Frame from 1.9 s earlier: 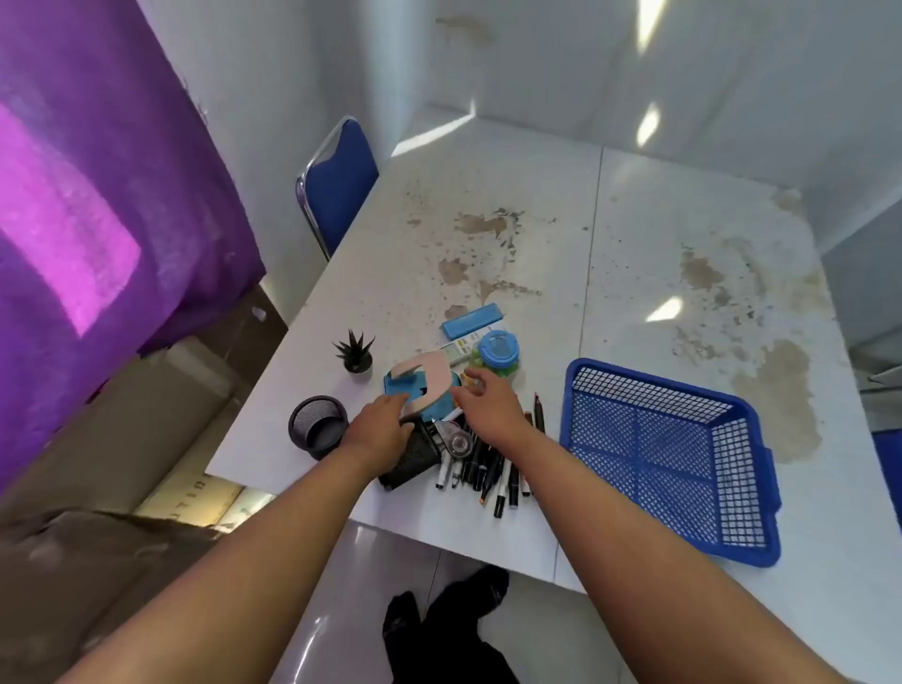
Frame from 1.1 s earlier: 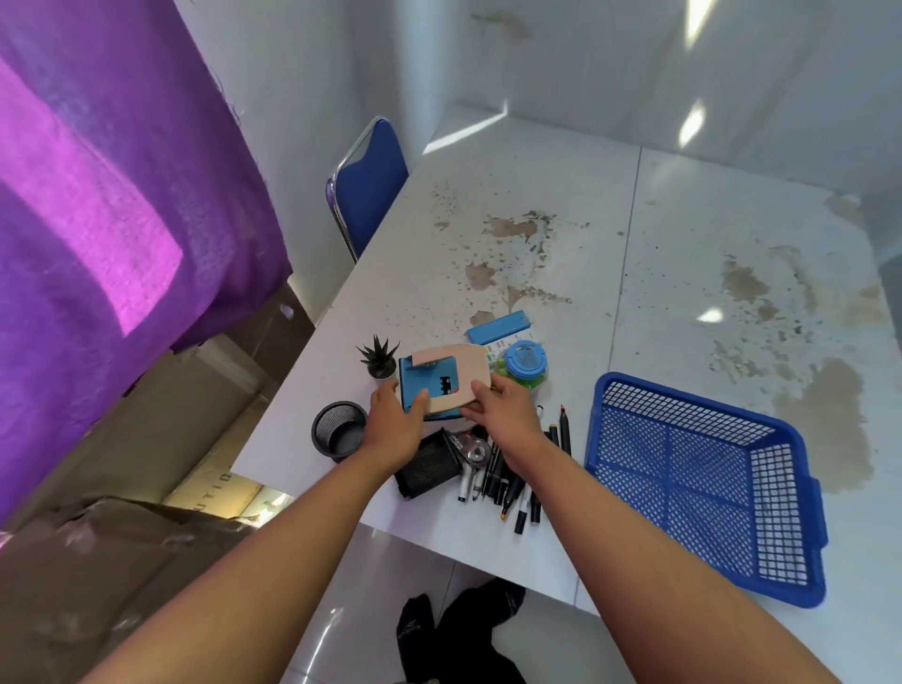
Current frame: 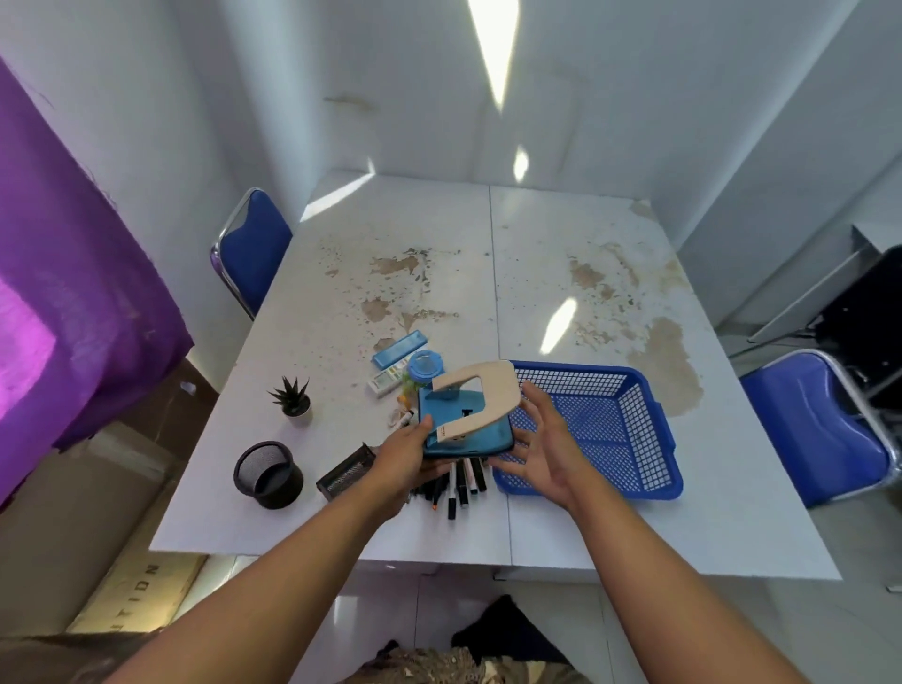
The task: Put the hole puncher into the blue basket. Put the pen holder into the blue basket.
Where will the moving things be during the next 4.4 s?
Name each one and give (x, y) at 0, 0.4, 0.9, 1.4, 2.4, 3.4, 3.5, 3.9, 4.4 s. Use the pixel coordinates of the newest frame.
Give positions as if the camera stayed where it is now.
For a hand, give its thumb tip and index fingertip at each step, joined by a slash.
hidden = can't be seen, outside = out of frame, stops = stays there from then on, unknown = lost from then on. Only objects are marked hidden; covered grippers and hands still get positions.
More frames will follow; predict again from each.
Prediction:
blue and cream hole puncher: (469, 410) (514, 400) (551, 390) (535, 403) stops
square black mesh pen holder: (348, 472) (348, 472) (348, 472) (348, 472) (348, 472) (348, 472) (348, 472) (363, 471) (369, 463)
left hand: (428, 420)/(442, 429) (474, 405)/(483, 417) (505, 446)/(500, 393) (496, 454)/(497, 396) (499, 452)/(497, 393) (390, 437)/(375, 422) (389, 456)/(357, 429) (373, 495)/(352, 454) (383, 483)/(357, 447)
right hand: (519, 389)/(504, 397) (555, 390)/(543, 392) (575, 378)/(573, 380) (552, 397)/(561, 396) (548, 392)/(547, 399) (423, 410)/(427, 409) (408, 424)/(419, 427) (397, 446)/(404, 453) (408, 458)/(396, 437)

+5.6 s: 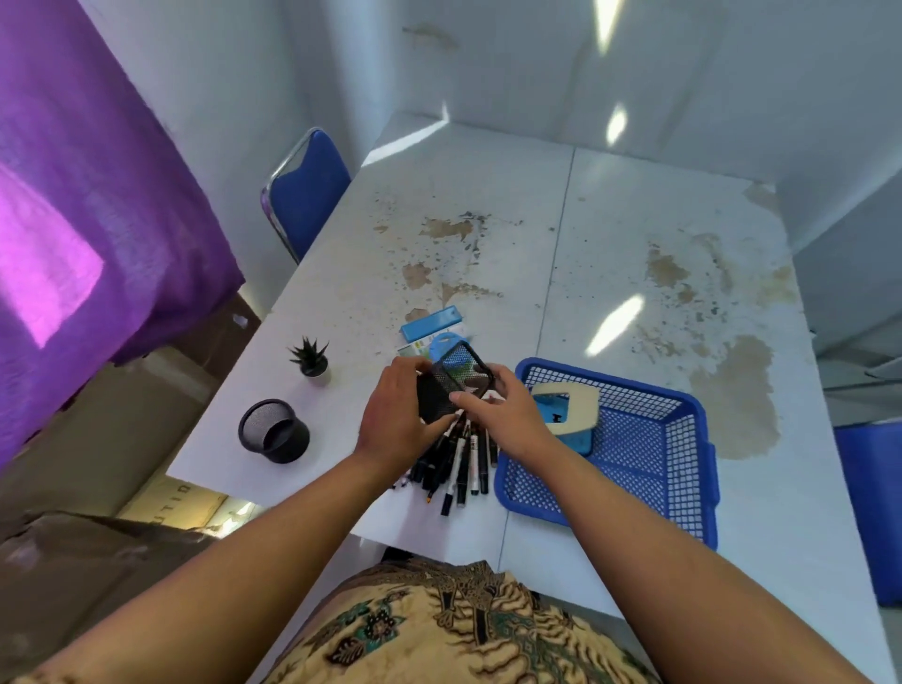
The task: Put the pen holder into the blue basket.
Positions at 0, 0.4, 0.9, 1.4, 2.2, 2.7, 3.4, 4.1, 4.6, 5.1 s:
square black mesh pen holder: (451, 381) (546, 408) (560, 456) (537, 459) stops
round black mesh pen holder: (273, 432) (273, 432) (273, 432) (273, 432) (273, 432) (273, 432) (279, 425) (392, 413) (545, 435) (612, 453)
left hand: (460, 416)/(428, 366) (517, 485)/(499, 383) (504, 498)/(518, 404) (503, 499)/(519, 406) (501, 495)/(513, 408) (440, 412)/(434, 414) (304, 441)/(272, 397) (405, 432)/(387, 376) (561, 482)/(540, 392) (532, 506)/(521, 405)
right hand: (453, 395)/(469, 371) (545, 434)/(564, 394) (554, 491)/(565, 430) (539, 490)/(542, 430) (533, 485)/(556, 414) (479, 419)/(488, 426) (386, 420)/(392, 425) (401, 443)/(405, 391) (518, 464)/(553, 414) (590, 479)/(621, 440)

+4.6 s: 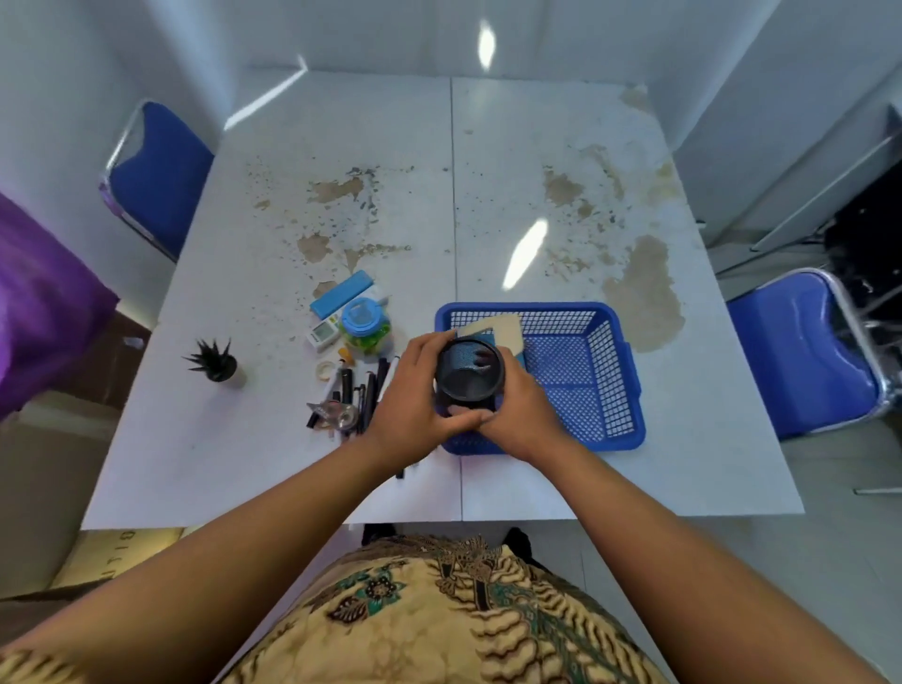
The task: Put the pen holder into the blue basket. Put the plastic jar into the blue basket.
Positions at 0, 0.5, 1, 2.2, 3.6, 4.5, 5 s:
round black mesh pen holder: (469, 374) (540, 373) (523, 390) stops
plastic jar with blue lid: (365, 324) (365, 324) (365, 324) (365, 324) (365, 324) (364, 318) (381, 299)
left hand: (491, 413)/(454, 333) (478, 443)/(447, 351) (484, 448)/(448, 350) (469, 455)/(446, 359) (335, 356)/(333, 342) (351, 347)/(342, 305) (381, 347)/(353, 293)
right hand: (450, 408)/(473, 351) (523, 403)/(545, 359) (513, 425)/(526, 378) (519, 426)/(539, 389) (394, 357)/(392, 330) (349, 333)/(362, 306) (364, 304)/(394, 279)

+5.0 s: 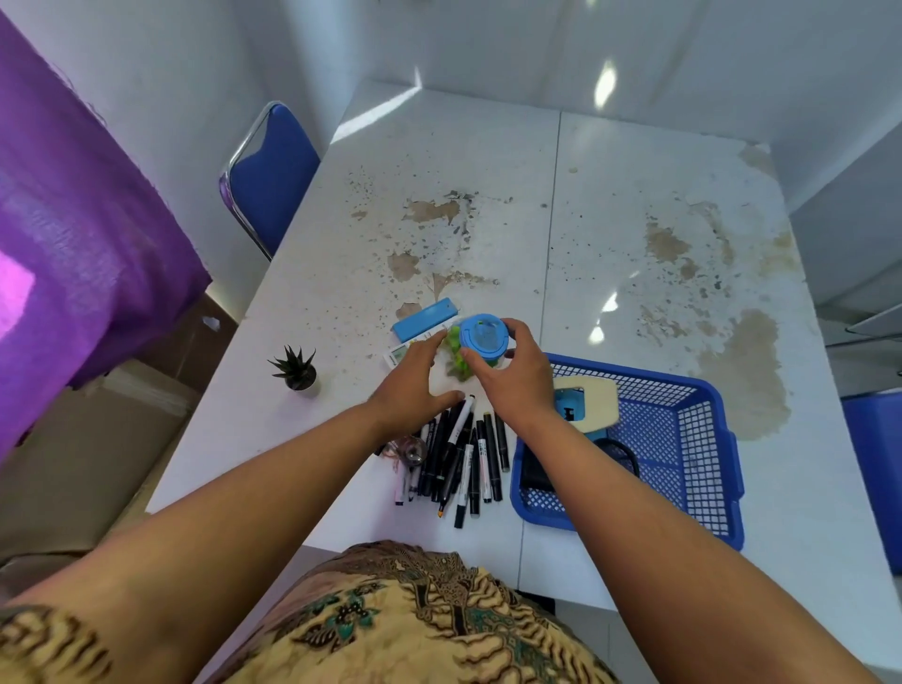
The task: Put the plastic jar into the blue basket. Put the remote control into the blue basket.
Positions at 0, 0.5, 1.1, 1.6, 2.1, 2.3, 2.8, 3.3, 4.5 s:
plastic jar with blue lid: (478, 344) (563, 363) (707, 425) (700, 468) (671, 484) (668, 483) (667, 480) stops
left hand: (468, 394)/(447, 331) (561, 402)/(540, 343) (606, 500)/(565, 390) (584, 535)/(558, 405) (582, 536)/(562, 408) (582, 536)/(563, 408) (581, 534)/(556, 415) (559, 471)/(533, 408) (394, 370)/(381, 344)
right hand: (462, 349)/(495, 326) (550, 389)/(587, 347) (679, 446)/(722, 406) (673, 487)/(717, 442) (647, 512)/(683, 465) (646, 514)/(678, 464) (647, 516)/(685, 453) (641, 472)/(658, 438) (440, 356)/(450, 331)

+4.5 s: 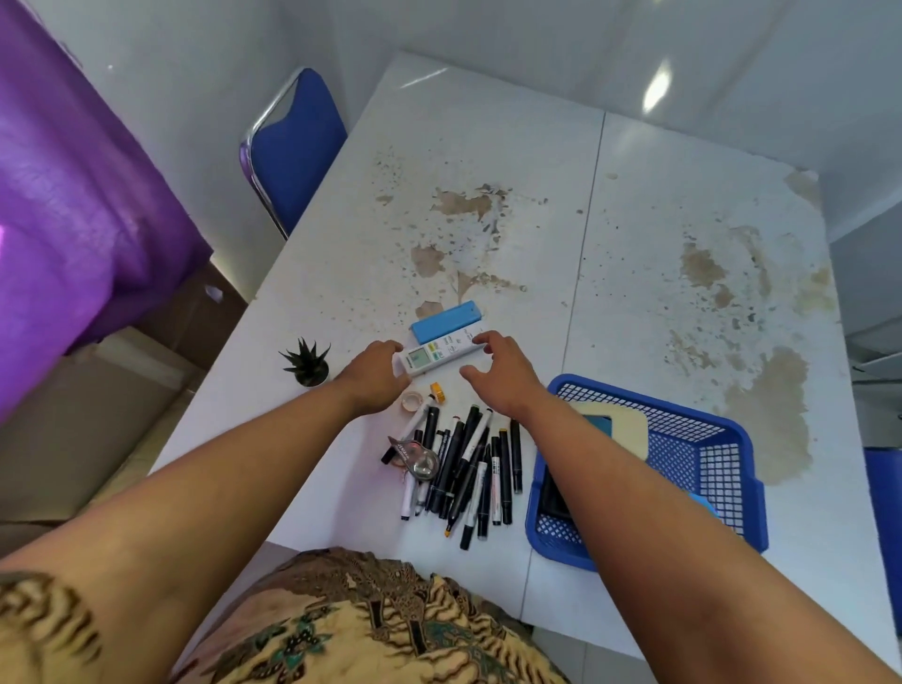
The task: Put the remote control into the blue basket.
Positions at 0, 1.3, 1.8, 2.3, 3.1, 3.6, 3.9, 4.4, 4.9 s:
white remote control: (443, 350) (457, 339) (544, 380) (598, 432) (601, 528) (592, 540) (589, 538) (582, 536) (579, 538)
left hand: (412, 375)/(399, 345) (423, 377)/(410, 340) (511, 430)/(504, 382) (562, 466)/(563, 417) (562, 546)/(562, 524) (558, 544)/(554, 527) (559, 545)/(554, 530) (562, 549)/(546, 527) (557, 568)/(553, 535)
right hand: (464, 368)/(475, 341) (496, 378)/(511, 352) (615, 376)/(615, 364) (666, 461)/(667, 432) (679, 559)/(674, 543) (648, 575)/(651, 558) (646, 567)/(641, 547) (636, 558)/(630, 544) (639, 562)/(636, 567)

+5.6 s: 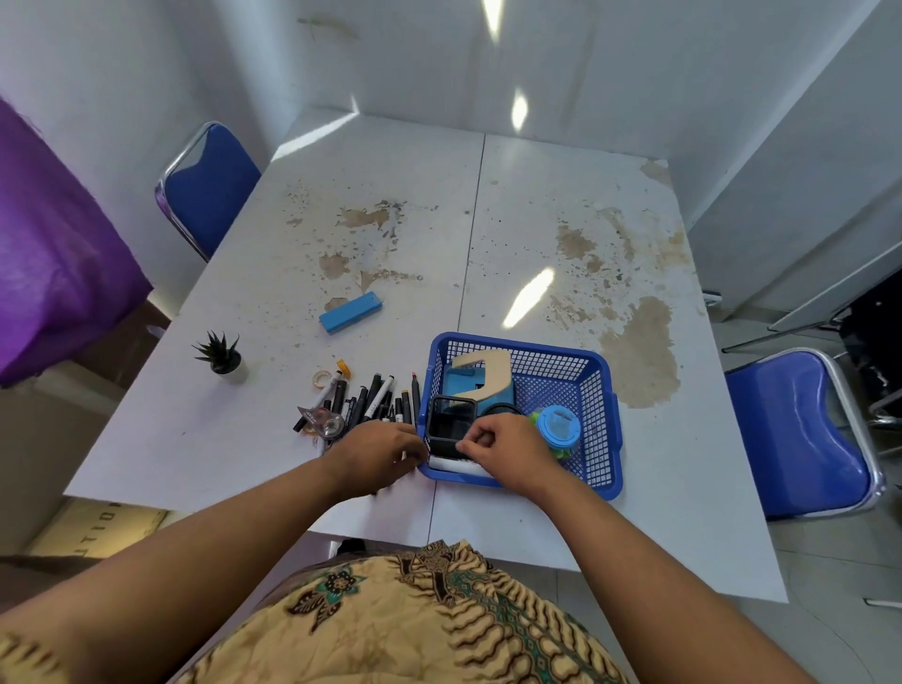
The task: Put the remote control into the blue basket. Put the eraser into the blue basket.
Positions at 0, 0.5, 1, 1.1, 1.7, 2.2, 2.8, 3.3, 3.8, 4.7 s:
blue rectangular eraser: (350, 312) (350, 312) (350, 312) (350, 312) (351, 308) (346, 289) (401, 356) (451, 397) (466, 445) (474, 466)
left hand: (421, 456)/(425, 455) (338, 378)/(343, 377) (308, 332)/(310, 314) (311, 329)/(311, 310) (337, 330)/(324, 322) (343, 312)/(336, 315) (398, 394)/(396, 384) (438, 399)/(429, 368) (439, 436)/(433, 434) (439, 463)/(430, 466)
right hand: (460, 445)/(468, 453) (393, 380)/(398, 389) (363, 348)/(361, 347) (365, 351)/(364, 346) (383, 371)/(381, 366) (386, 368)/(381, 362) (401, 368)/(402, 366) (455, 408)/(455, 395) (482, 462)/(485, 439) (501, 477)/(501, 461)

